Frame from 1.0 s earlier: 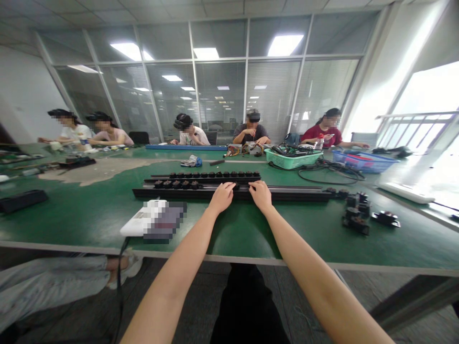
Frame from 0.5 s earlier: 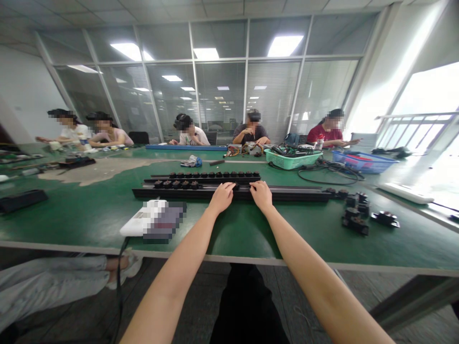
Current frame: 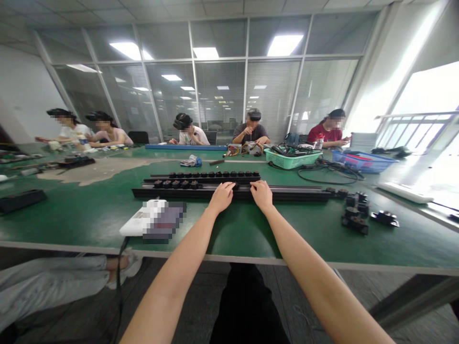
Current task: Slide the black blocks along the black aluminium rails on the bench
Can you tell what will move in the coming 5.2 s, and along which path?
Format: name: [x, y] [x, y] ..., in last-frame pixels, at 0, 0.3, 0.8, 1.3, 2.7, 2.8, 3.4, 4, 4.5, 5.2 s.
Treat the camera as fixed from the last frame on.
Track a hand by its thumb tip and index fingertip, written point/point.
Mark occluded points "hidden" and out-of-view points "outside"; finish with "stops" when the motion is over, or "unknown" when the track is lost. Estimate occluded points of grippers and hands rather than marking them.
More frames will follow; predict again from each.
right hand: [253, 186]/[249, 184] [254, 186]/[250, 184] [255, 186]/[250, 184] [255, 186]/[251, 184] [258, 187]/[252, 184] [259, 187]/[252, 183] [260, 188]/[252, 183] [262, 189]/[254, 183] stops

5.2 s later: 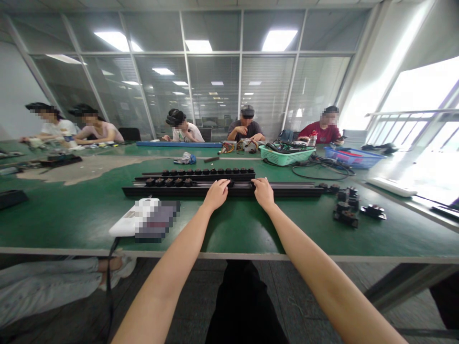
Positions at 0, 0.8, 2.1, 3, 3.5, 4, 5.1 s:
right hand: [259, 186]/[250, 181] [257, 184]/[250, 180] [257, 183]/[251, 180] [259, 183]/[253, 180] [261, 183]/[254, 180] [262, 183]/[255, 180] [265, 183]/[259, 180]

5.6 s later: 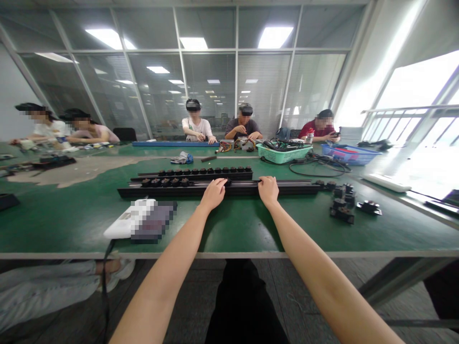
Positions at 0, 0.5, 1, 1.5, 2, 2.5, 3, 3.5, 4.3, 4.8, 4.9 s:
black slider block: [260, 182] [262, 182] [263, 182] [264, 182] [265, 182] [267, 181] [268, 181] [270, 181] stops
right hand: [263, 182]/[257, 179] [265, 182]/[260, 179] [266, 182]/[260, 179] [267, 182]/[262, 179] [268, 182]/[263, 178] [270, 182]/[264, 179] [271, 182]/[266, 178] stops

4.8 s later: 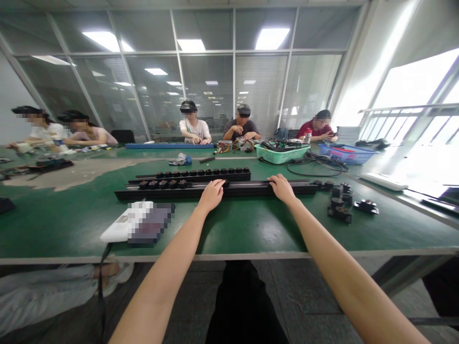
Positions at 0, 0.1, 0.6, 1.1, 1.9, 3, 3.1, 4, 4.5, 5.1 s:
black slider block: [271, 182] [271, 182] [272, 182] [277, 182] [278, 182] [278, 182] [278, 182] [281, 183] [283, 183] [285, 182]
right hand: [271, 183]/[266, 181] [272, 183]/[266, 180] [273, 183]/[266, 180] [279, 182]/[271, 180] [280, 182]/[273, 179] [280, 182]/[274, 179] [281, 182]/[275, 179] [284, 183]/[279, 178] [286, 183]/[281, 178] [288, 183]/[281, 178]

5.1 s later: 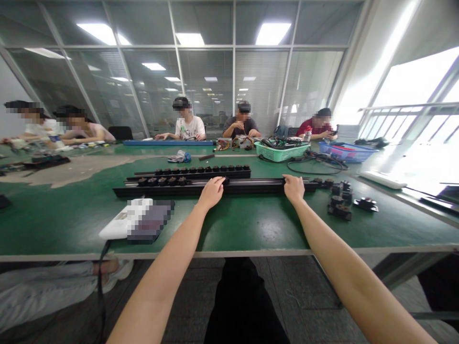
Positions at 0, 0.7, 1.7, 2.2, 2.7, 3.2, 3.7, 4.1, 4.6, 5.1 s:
black slider block: [285, 180] [287, 180] [290, 179] [290, 179] [292, 179] [295, 179] [297, 179] stops
right hand: [289, 180]/[282, 176] [290, 180]/[283, 176] [293, 181]/[286, 176] [294, 181]/[288, 175] [295, 181]/[290, 175] [297, 180]/[292, 176] [300, 180]/[295, 177] stops

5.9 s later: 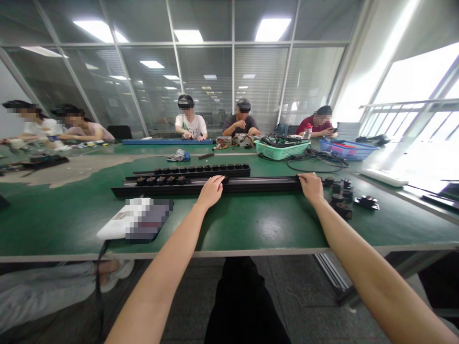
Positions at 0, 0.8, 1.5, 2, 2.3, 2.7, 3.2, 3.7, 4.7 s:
right hand: [301, 178]/[296, 176] [303, 177]/[298, 176] [304, 178]/[300, 175] [305, 178]/[301, 175] [306, 178]/[302, 176] [307, 178]/[304, 176] [309, 178]/[304, 176] [304, 177]/[301, 176] [307, 177]/[306, 178]

